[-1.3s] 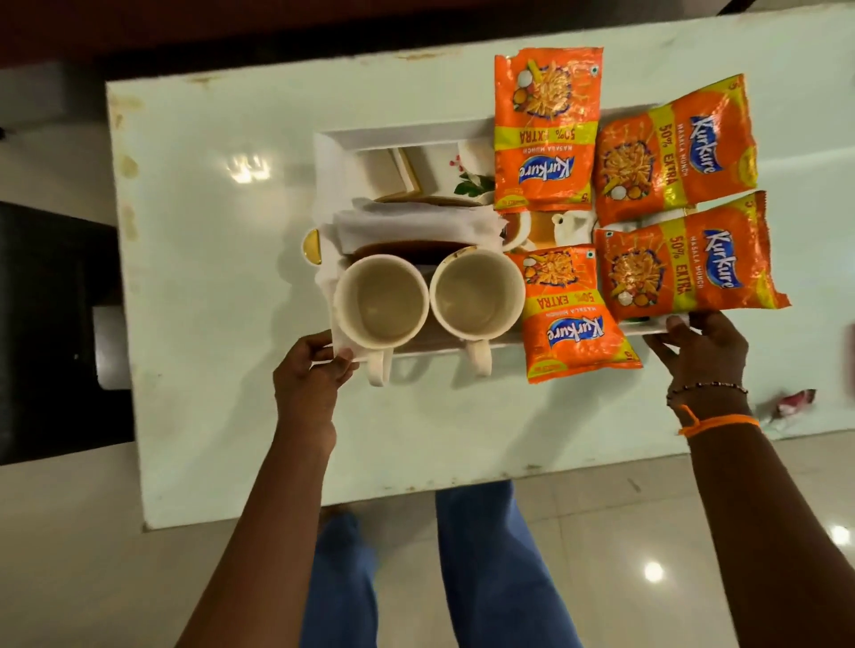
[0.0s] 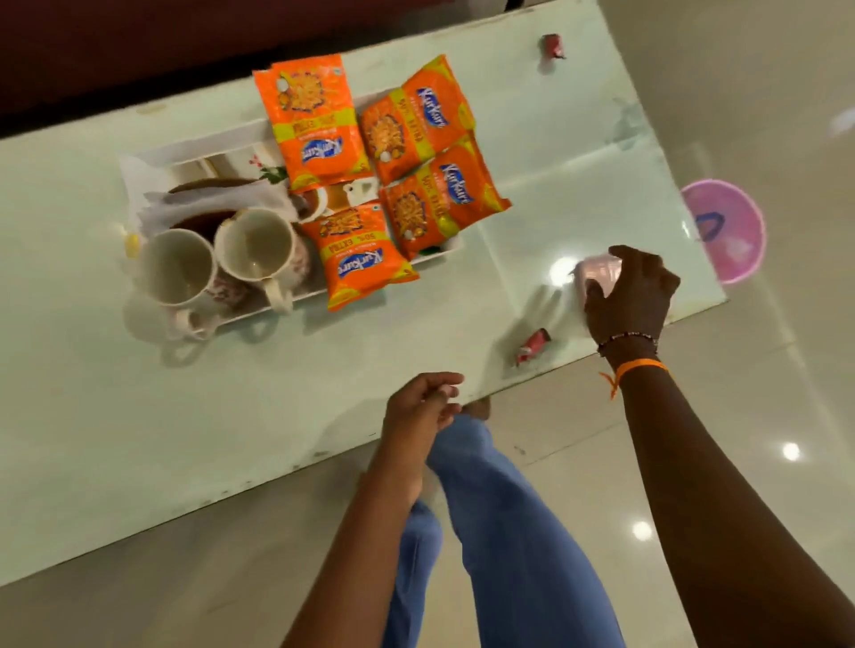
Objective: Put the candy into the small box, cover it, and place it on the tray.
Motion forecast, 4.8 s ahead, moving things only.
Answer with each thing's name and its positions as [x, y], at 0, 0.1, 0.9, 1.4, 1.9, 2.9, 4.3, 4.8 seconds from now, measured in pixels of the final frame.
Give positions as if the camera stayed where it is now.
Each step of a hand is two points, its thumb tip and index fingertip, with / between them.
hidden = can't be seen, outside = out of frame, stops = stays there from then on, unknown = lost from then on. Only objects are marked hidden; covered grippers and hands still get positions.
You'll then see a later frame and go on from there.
small clear plastic box: [604, 283] [606, 292] [615, 221] [604, 232] [610, 218] [586, 158] [454, 344] [466, 332]
pink box lid: [608, 275] [612, 283] [618, 203] [587, 203] [584, 208] [584, 208] [584, 208] [545, 253]
red wrapped candy: [533, 346] [533, 346] [533, 346] [533, 346] [651, 253] [575, 169] [455, 341] [473, 331]
red wrapped candy: [552, 47] [552, 47] [552, 47] [552, 47] [552, 47] [553, 85] [457, 315] [471, 305]
left hand: [446, 391]/[466, 381] [489, 382]/[510, 375] [633, 204]/[587, 205] [619, 223]/[569, 209] [629, 248]/[582, 191] [610, 183]/[569, 135] [485, 380]/[419, 326] [491, 370]/[426, 316]
right hand: [595, 282]/[613, 252] [598, 291]/[631, 253] [650, 204]/[638, 195] [632, 187]/[613, 185] [653, 255]/[638, 246] [574, 89]/[554, 84] [483, 317]/[482, 310] [539, 284]/[559, 244]

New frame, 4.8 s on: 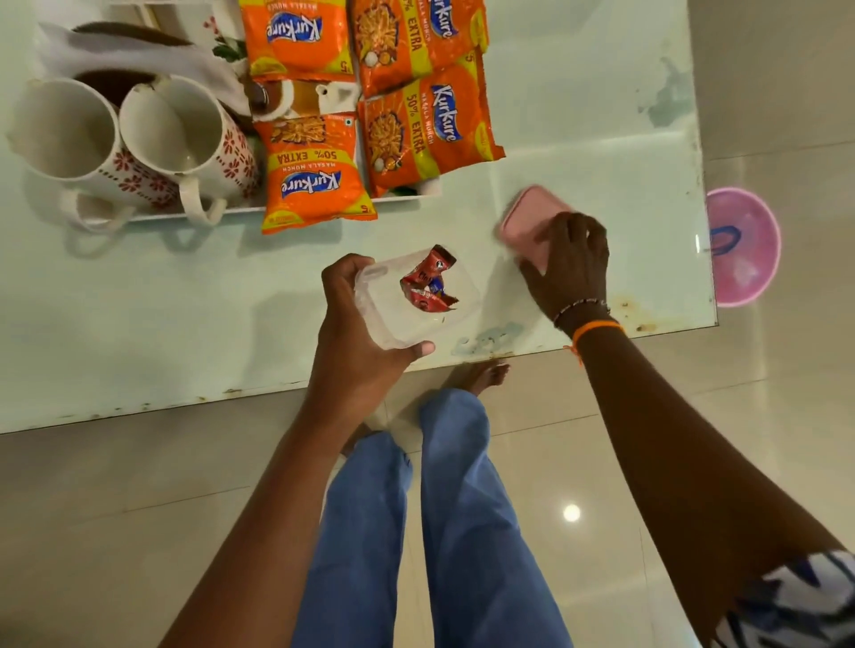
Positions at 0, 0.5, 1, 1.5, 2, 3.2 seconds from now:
small clear plastic box: [417, 297] [378, 329] [345, 354] [301, 324] [281, 248] [136, 11]
pink box lid: [540, 227] [503, 268] [350, 338] [304, 319] [284, 247] [139, 7]
red wrapped candy: [430, 297] [386, 338] hidden hidden hidden hidden
red wrapped candy: [430, 266] [397, 306] hidden hidden hidden hidden
left hand: [436, 346]/[375, 267] [386, 375]/[339, 291] [349, 396]/[291, 303] [261, 279]/[268, 271] [187, 192]/[251, 212] [53, 1]/outside
right hand: [523, 261]/[558, 221] [496, 262]/[507, 210] [373, 367]/[360, 294] [329, 341]/[306, 256] [313, 170]/[287, 196] outside

